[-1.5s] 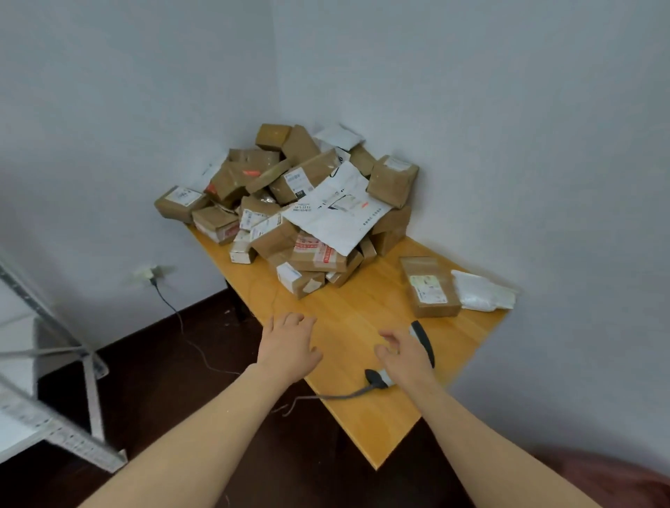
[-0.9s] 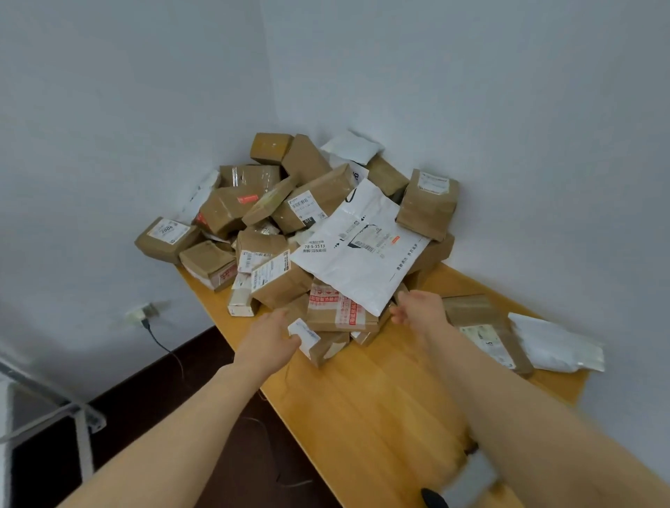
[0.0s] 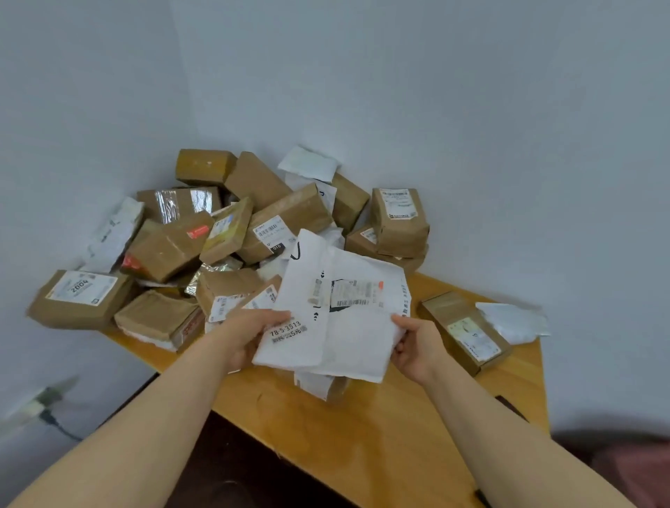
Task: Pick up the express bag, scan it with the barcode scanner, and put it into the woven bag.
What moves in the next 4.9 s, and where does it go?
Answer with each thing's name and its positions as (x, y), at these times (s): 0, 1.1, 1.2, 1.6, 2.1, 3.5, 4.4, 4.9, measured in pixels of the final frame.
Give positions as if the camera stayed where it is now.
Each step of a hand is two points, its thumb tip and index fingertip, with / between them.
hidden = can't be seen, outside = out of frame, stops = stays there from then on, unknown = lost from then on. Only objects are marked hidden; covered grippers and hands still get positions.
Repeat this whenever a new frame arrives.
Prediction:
large white express bag: (337, 308) (377, 345) (374, 339) (375, 300) (376, 301) outside outside outside
gray barcode scanner: (507, 411) (463, 376) (447, 371) (437, 378) (436, 372) outside outside outside
left hand: (293, 314)/(289, 317) (336, 331)/(337, 326) (336, 322)/(338, 317) (342, 300)/(341, 289) (349, 296)/(342, 285) outside outside outside
right hand: (385, 324)/(380, 319) (445, 388)/(447, 382) (430, 390)/(427, 377) (406, 397)/(417, 396) (405, 387)/(416, 386) outside outside outside

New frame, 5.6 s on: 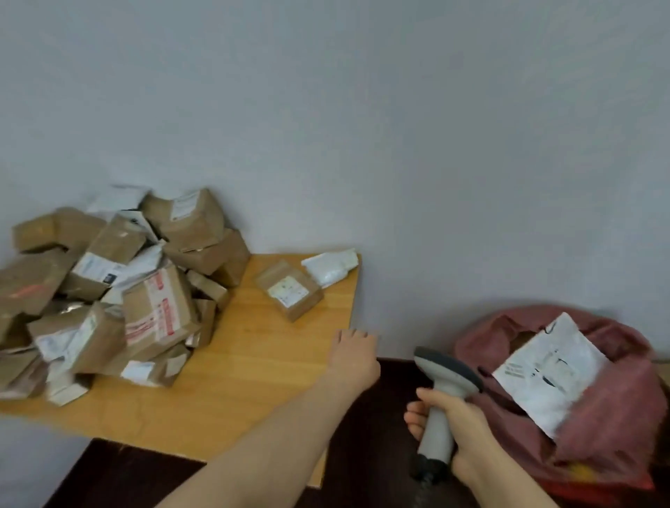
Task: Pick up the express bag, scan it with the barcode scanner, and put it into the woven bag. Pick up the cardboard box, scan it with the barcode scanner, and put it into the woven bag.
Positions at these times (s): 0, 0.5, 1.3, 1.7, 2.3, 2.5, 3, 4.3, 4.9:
gray barcode scanner: (444, 403) (317, 315) (326, 318) (320, 289) (325, 335) (323, 343) (303, 346) (216, 345) (324, 382)
small cardboard box with yellow-white label: (289, 290) (289, 290) (294, 308) (284, 301) (279, 335) (284, 335) (286, 348) (198, 332) (292, 347)
left hand: (369, 355)/(375, 330) (255, 319)/(268, 297) (280, 284)/(269, 265) (269, 256)/(266, 272) (250, 332)/(244, 316) (255, 359)/(268, 302) (277, 350)/(271, 336) (182, 351)/(171, 337) (267, 342)/(273, 351)
right hand: (412, 399)/(413, 404) (296, 317)/(298, 317) (309, 315)/(314, 317) (304, 287)/(311, 286) (308, 330)/(320, 332) (304, 337)/(320, 344) (283, 341)/(294, 343) (192, 358)/(194, 357) (292, 370)/(311, 376)

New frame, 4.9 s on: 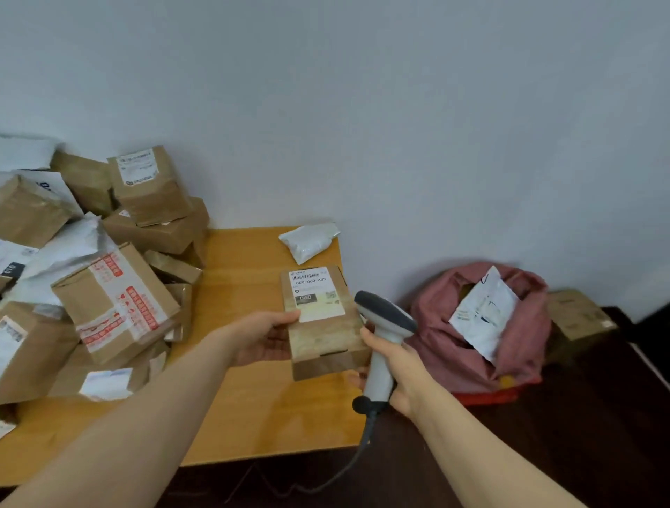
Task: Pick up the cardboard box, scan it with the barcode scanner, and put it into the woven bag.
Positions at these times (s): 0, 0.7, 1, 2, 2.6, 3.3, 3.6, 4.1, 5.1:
gray barcode scanner: (383, 344) (575, 350) (565, 341) (534, 329) (501, 346) (348, 279) (345, 274) (343, 279) (343, 288)
small cardboard box with yellow-white label: (322, 319) (479, 318) (491, 315) (489, 302) (482, 304) stops
small white express pouch: (309, 241) (309, 241) (309, 241) (309, 241) (309, 241) (309, 241) (309, 237) (303, 255) (267, 290)
left hand: (299, 318)/(301, 327) (495, 323)/(484, 316) (499, 308)/(489, 305) (486, 307)/(493, 299) (436, 336)/(421, 320) (279, 293)/(268, 281) (307, 255)/(301, 230) (296, 259)/(297, 257) (259, 316)/(247, 298)
right hand: (352, 338)/(361, 342) (553, 336)/(550, 340) (545, 330)/(544, 332) (517, 320)/(516, 324) (476, 342)/(476, 337) (325, 274)/(326, 279) (325, 268)/(326, 272) (323, 275)/(325, 276) (315, 286)/(323, 283)

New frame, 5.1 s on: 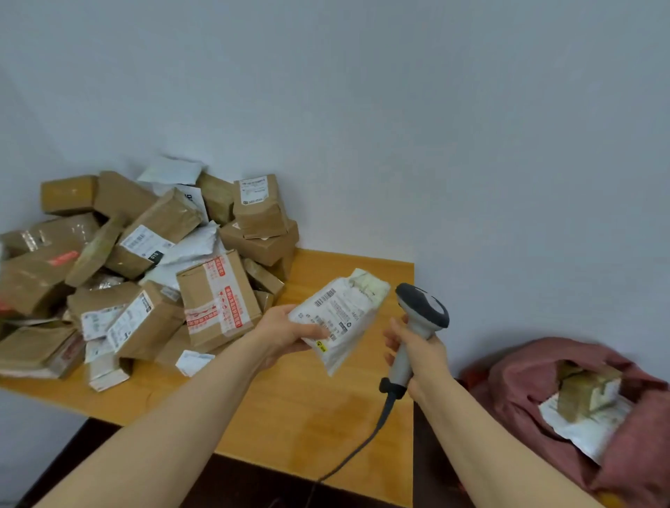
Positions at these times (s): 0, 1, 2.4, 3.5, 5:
gray barcode scanner: (415, 332) (355, 332) outside outside (358, 371)
small white express pouch: (340, 316) (286, 299) (579, 397) (661, 388) hidden
left hand: (330, 340)/(322, 319) (284, 307)/(279, 288) (512, 379)/(517, 379) (606, 418)/(620, 404) (218, 351)/(202, 360)
right hand: (386, 323)/(395, 322) (327, 335)/(335, 340) (634, 444)/(637, 444) (649, 456)/(653, 454) (330, 375)/(329, 376)

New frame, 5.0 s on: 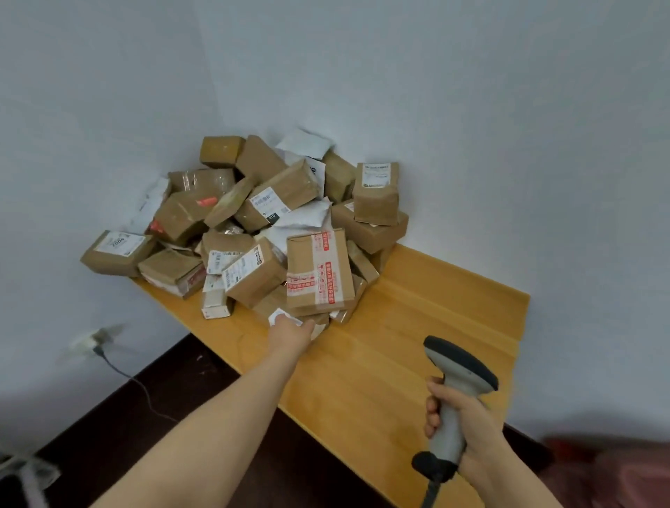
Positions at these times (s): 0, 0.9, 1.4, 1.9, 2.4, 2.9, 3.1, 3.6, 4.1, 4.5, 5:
gray barcode scanner: (455, 396) (405, 325) (363, 322) (331, 271) (258, 263) (252, 261) (252, 262) (372, 345) outside outside outside
flat cardboard box with red-printed tape: (319, 271) (331, 280) (283, 290) (227, 238) (203, 217) (201, 220) (203, 222) (310, 271) (641, 456) outside outside
left hand: (311, 321)/(294, 323) (296, 298)/(293, 276) (237, 266)/(229, 234) (185, 226)/(203, 232) (181, 245)/(185, 230) (179, 246)/(181, 230) (180, 247)/(182, 230) (272, 269)/(283, 276) (597, 442)/(591, 439) outside outside
right hand: (422, 387)/(420, 389) (389, 297)/(380, 311) (341, 300)/(338, 314) (308, 251)/(319, 264) (229, 268)/(237, 266) (223, 265)/(232, 263) (224, 267)/(233, 265) (346, 333)/(347, 338) outside outside outside

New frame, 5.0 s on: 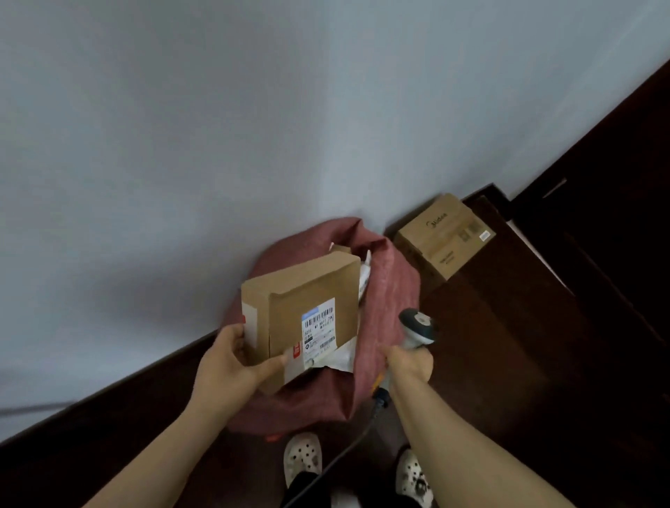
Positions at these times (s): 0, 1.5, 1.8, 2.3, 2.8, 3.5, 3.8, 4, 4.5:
gray barcode scanner: (410, 337) (435, 337) (437, 340) (416, 332) (404, 342) (383, 469) outside hidden hidden
flat cardboard box with red-printed tape: (303, 316) (366, 325) (372, 323) (354, 339) (354, 339) (354, 339) (354, 339) hidden hidden
pinkish-red woven bag: (325, 325) (325, 316) (324, 319) (330, 325) (313, 320) (308, 346) (308, 346) (308, 346) hidden
left hand: (287, 360)/(254, 329) (370, 351)/(325, 300) (354, 339)/(351, 306) (246, 304)/(242, 304) (243, 291)/(219, 268) (185, 490)/(145, 414) outside unknown
right hand: (377, 345)/(404, 351) (404, 336)/(418, 331) (404, 341)/(418, 335) (389, 332)/(401, 327) (376, 333)/(394, 334) (341, 472)/(355, 464) outside unknown

